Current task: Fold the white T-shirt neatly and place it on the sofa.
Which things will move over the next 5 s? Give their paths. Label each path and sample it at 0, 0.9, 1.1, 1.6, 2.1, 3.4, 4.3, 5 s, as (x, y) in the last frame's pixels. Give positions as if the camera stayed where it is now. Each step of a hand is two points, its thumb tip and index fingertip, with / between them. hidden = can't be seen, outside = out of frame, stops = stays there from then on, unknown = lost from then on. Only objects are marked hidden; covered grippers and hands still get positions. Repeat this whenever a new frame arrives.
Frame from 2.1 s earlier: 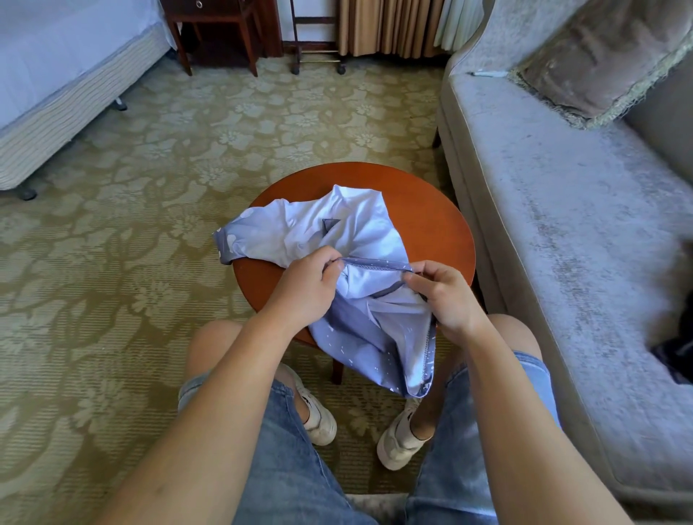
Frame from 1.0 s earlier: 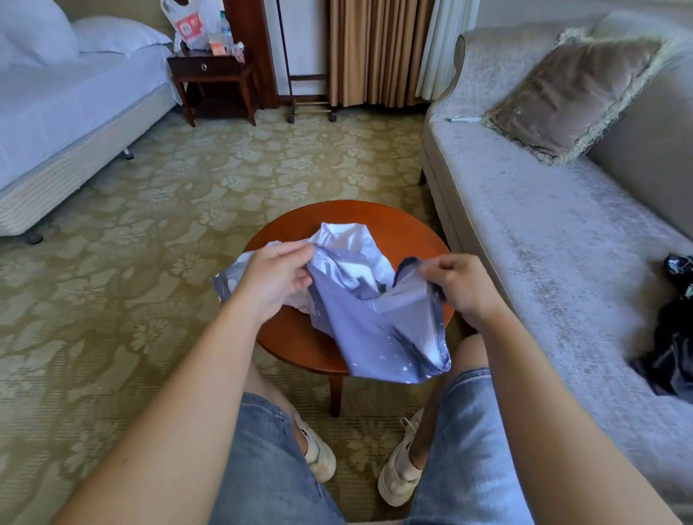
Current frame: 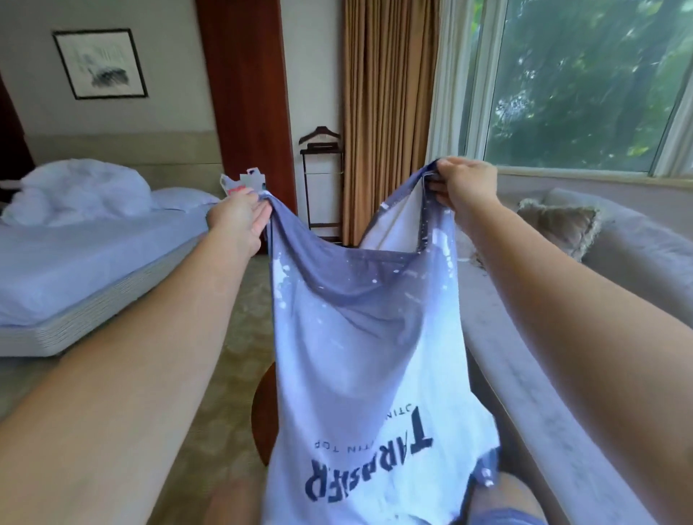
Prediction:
white and gray printed T-shirt: (366, 390) (363, 262) (410, 299) (445, 318) (359, 362) (355, 385) (350, 396) (356, 410)
left hand: (251, 200)/(257, 192) (300, 191)/(303, 184) (352, 231)/(356, 225) (374, 314)/(378, 314) (279, 357)/(286, 360) (327, 452)/(311, 433) (332, 404)/(318, 382) (343, 420)/(325, 396)
right hand: (441, 171)/(430, 169) (469, 177)/(474, 182) (516, 199)/(530, 197) (394, 207)/(400, 204) (297, 418)/(294, 424) (367, 456)/(377, 444) (365, 397)/(379, 377) (370, 422)/(388, 399)

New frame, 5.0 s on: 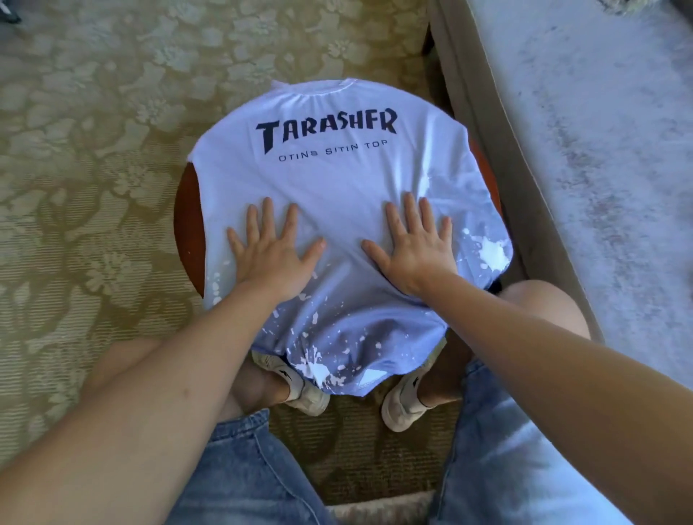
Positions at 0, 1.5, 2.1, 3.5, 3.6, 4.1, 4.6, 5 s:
white and gray printed T-shirt: (341, 222) (342, 244) (356, 255) (391, 238) (392, 238) (394, 237) (393, 236) (357, 234)
left hand: (322, 238)/(291, 202) (315, 240)/(279, 205) (257, 209)/(229, 188) (231, 166)/(197, 139) (231, 168)/(194, 134) (232, 165)/(188, 130) (198, 160)/(208, 140) (169, 162)/(127, 128)
right hand: (365, 240)/(390, 201) (361, 231)/(381, 194) (305, 199)/(321, 162) (349, 180)/(364, 149) (348, 180)/(364, 149) (349, 179)/(364, 149) (348, 179)/(364, 149) (293, 182)/(313, 151)

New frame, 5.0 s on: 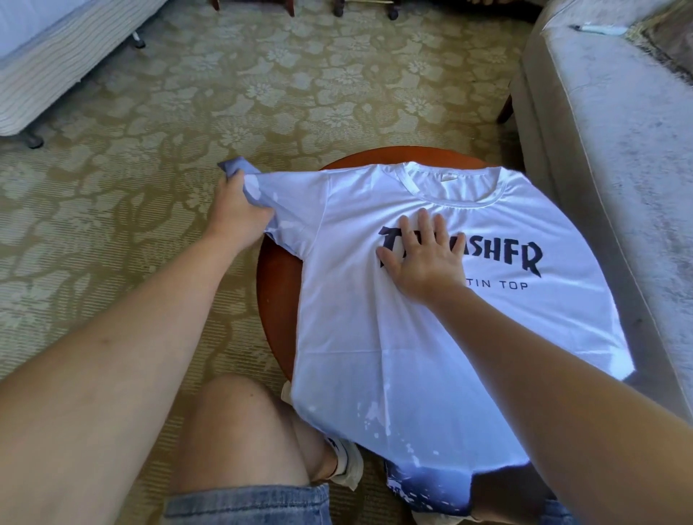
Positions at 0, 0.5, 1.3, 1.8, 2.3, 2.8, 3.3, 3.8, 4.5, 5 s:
white and gray printed T-shirt: (439, 312) (438, 314) (397, 312) (409, 313) (400, 313) (404, 308) (410, 314) (409, 316) (412, 296) (418, 303)
left hand: (266, 206)/(235, 167) (393, 207)/(366, 160) (335, 241)/(307, 204) (382, 243)/(352, 207) (485, 263)/(453, 224) (480, 263)/(451, 227) (430, 243)/(418, 211) (380, 251)/(349, 216) (397, 235)/(365, 204) (386, 287)/(353, 241)
right hand: (382, 246)/(405, 215) (428, 261)/(461, 225) (381, 265)/(414, 229) (453, 254)/(478, 225) (601, 241)/(624, 244) (609, 248)/(590, 254) (467, 280)/(468, 246) (464, 268)/(478, 286) (473, 250)/(495, 222) (505, 318)/(530, 279)

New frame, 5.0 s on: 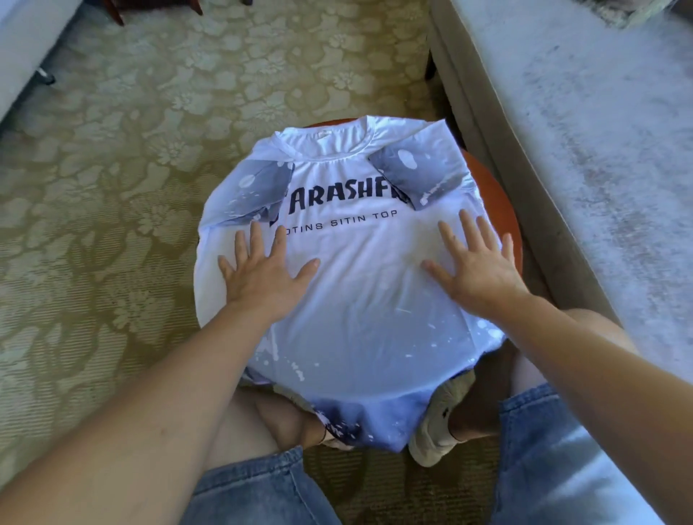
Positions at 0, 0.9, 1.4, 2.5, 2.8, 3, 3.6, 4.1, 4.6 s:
white and gray printed T-shirt: (349, 265) (353, 269) (361, 288) (365, 287) (361, 251) (348, 229) (349, 229) (360, 249) (368, 254)
left hand: (315, 257)/(278, 224) (288, 279)/(257, 249) (269, 336)/(198, 309) (232, 313)/(213, 256) (245, 207)/(209, 167) (259, 268)/(225, 228) (237, 284)/(215, 252) (262, 265)/(260, 253) (280, 285)/(278, 237)
right hand: (425, 258)/(443, 218) (439, 265)/(464, 225) (495, 310)/(542, 275) (533, 291)/(522, 250) (483, 193)/(490, 154) (471, 235)/(482, 202) (488, 237)/(494, 215) (508, 235)/(500, 230) (492, 258)/(480, 225)

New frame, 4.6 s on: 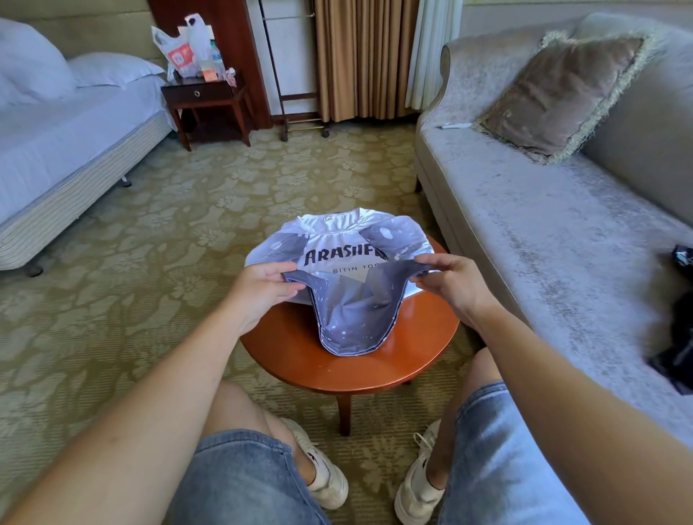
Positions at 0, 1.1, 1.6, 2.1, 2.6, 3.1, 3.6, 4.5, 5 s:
white and gray printed T-shirt: (346, 278) (339, 288) (342, 321) (353, 316) (346, 273) stops
left hand: (292, 294)/(293, 267) (260, 268)/(265, 280) (238, 305)/(247, 298) (208, 287)/(220, 282) (211, 220)/(218, 221) (242, 226)/(235, 227) (287, 259)/(265, 246) (271, 274)/(252, 261) (261, 277)/(233, 259)
right hand: (422, 283)/(413, 263) (419, 250)/(410, 259) (460, 279)/(450, 290) (500, 249)/(485, 258) (462, 189)/(456, 197) (427, 194)/(430, 198) (366, 258)/(376, 244) (371, 267)/(387, 250) (371, 268)/(387, 250)

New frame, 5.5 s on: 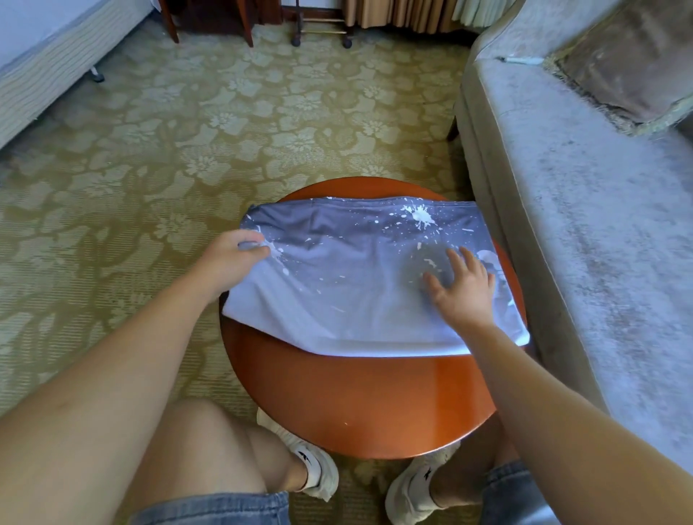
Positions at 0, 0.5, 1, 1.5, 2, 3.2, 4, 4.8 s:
white and gray printed T-shirt: (374, 277) (435, 283) (458, 282) (444, 285) (423, 284) (401, 270) (403, 283) (408, 280)
left hand: (268, 247)/(269, 237) (406, 235)/(417, 204) (532, 277)/(507, 238) (429, 308)/(408, 274) (395, 301)/(380, 266) (336, 267)/(318, 231) (365, 281)/(326, 251) (368, 276)/(334, 246)
right hand: (428, 272)/(448, 251) (529, 290)/(515, 282) (541, 280)/(505, 284) (510, 315)/(503, 284) (463, 271)/(473, 240) (452, 274)/(458, 272) (453, 265)/(491, 232) (466, 289)/(474, 258)

